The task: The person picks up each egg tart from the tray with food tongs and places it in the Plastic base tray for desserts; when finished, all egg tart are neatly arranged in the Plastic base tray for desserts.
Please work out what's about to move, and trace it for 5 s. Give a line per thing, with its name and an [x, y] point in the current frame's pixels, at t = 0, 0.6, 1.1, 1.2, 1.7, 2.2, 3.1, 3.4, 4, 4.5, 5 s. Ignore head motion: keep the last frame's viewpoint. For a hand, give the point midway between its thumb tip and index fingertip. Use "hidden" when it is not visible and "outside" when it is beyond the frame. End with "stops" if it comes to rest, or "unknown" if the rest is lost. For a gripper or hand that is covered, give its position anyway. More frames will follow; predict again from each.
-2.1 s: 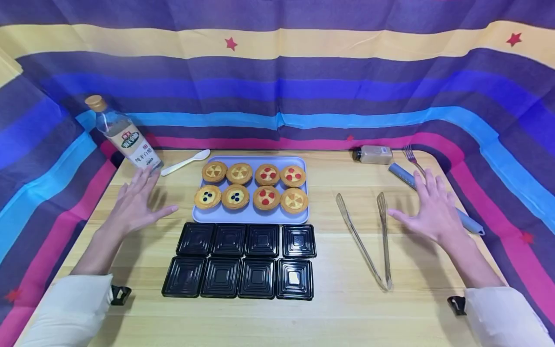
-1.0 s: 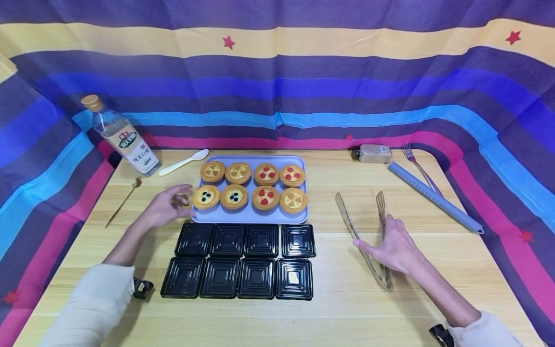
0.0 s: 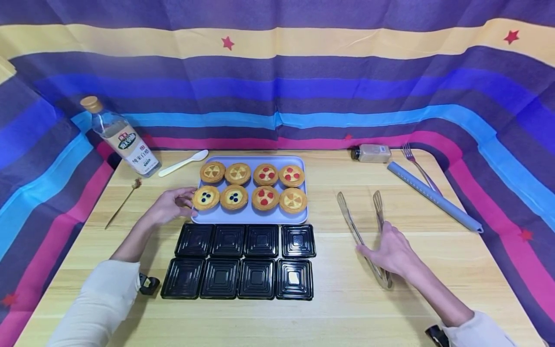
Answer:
metal food tongs: [370, 238] [373, 219] [364, 206] [361, 206] [345, 207] [337, 207] [337, 207] [339, 205] [350, 212] [352, 227] [351, 239]
egg tart with yellow fruit topping: [292, 200] [292, 200] [292, 200] [292, 200] [292, 200] [292, 200] [293, 200] [294, 198] [300, 205] [300, 221] [300, 234]
right hand: [374, 238] [377, 222] [369, 212] [366, 211] [350, 211] [340, 210] [341, 210] [342, 208] [354, 217] [358, 232] [356, 244]

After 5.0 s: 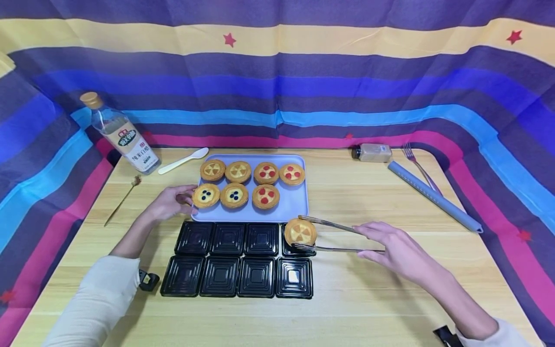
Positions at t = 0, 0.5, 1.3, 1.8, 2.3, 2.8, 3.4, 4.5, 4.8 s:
metal food tongs: [352, 238] [349, 240] [349, 242] [343, 226] [335, 194] [331, 181] stops
right hand: [357, 244] [353, 245] [352, 246] [346, 231] [339, 197] [335, 183] stops

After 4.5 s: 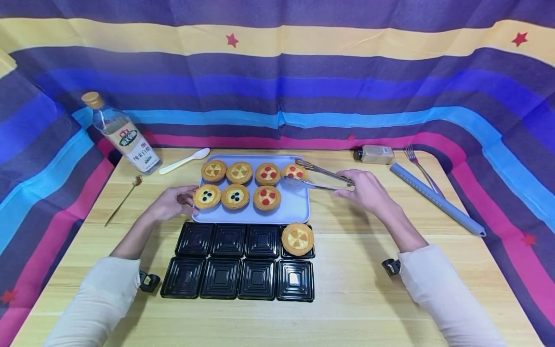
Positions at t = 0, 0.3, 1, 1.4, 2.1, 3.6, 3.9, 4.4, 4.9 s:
metal food tongs: [332, 181] [335, 182] [335, 195] [328, 208] [310, 233] [311, 229] [312, 218] [309, 204] [306, 204]
egg tart with red strawberry topping: [294, 175] [296, 176] [291, 189] [280, 203] [262, 233] [261, 238] stops
right hand: [336, 183] [339, 184] [340, 198] [332, 211] [313, 238] [314, 233] [314, 221] [311, 207] [309, 208]

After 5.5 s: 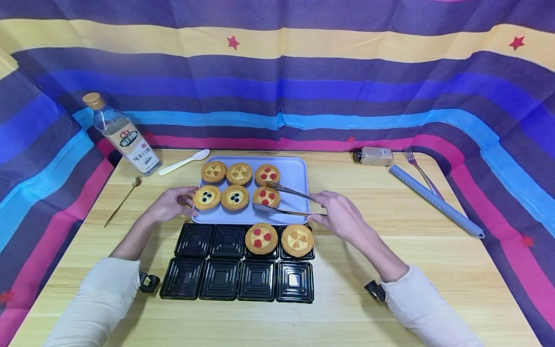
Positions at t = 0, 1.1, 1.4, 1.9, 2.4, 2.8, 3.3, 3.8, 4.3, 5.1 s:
metal food tongs: hidden [289, 218] [279, 227] [271, 235] [270, 236] [271, 235] [276, 230] [288, 207] [297, 185] [301, 182]
egg tart with red strawberry topping: hidden [242, 214] [231, 225] [226, 236] stops

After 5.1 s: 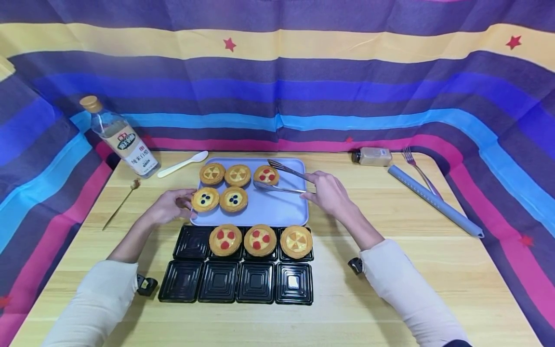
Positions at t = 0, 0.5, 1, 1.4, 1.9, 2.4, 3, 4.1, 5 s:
metal food tongs: [299, 183] [300, 183] [300, 185] [300, 190] [292, 201] [272, 216] [241, 228] [230, 236] [233, 237]
egg tart with red strawberry topping: [266, 177] [267, 176] [267, 179] [262, 184] [250, 197] [227, 214] [197, 231] [190, 240] [190, 241]
right hand: [301, 185] [301, 185] [302, 187] [303, 193] [296, 204] [276, 218] [245, 231] [228, 240] [233, 240]

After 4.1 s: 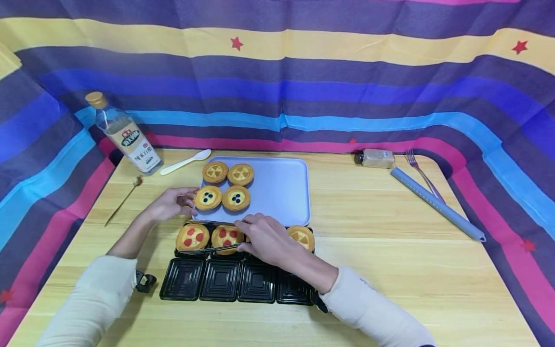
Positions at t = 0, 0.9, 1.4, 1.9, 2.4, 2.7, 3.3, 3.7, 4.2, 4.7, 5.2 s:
metal food tongs: [233, 235] [236, 236] [255, 227] [273, 207] [275, 204] [274, 204] [275, 203] [280, 202] [293, 208] [311, 224] [338, 250]
egg tart with blueberry topping: [236, 199] [236, 199] [236, 199] [236, 199] [236, 199] [236, 199] [236, 198] [240, 197] [248, 203] [260, 218] [281, 246]
right hand: [231, 239] [236, 239] [257, 229] [274, 209] [277, 206] [276, 207] [276, 206] [281, 205] [297, 211] [317, 228] [347, 255]

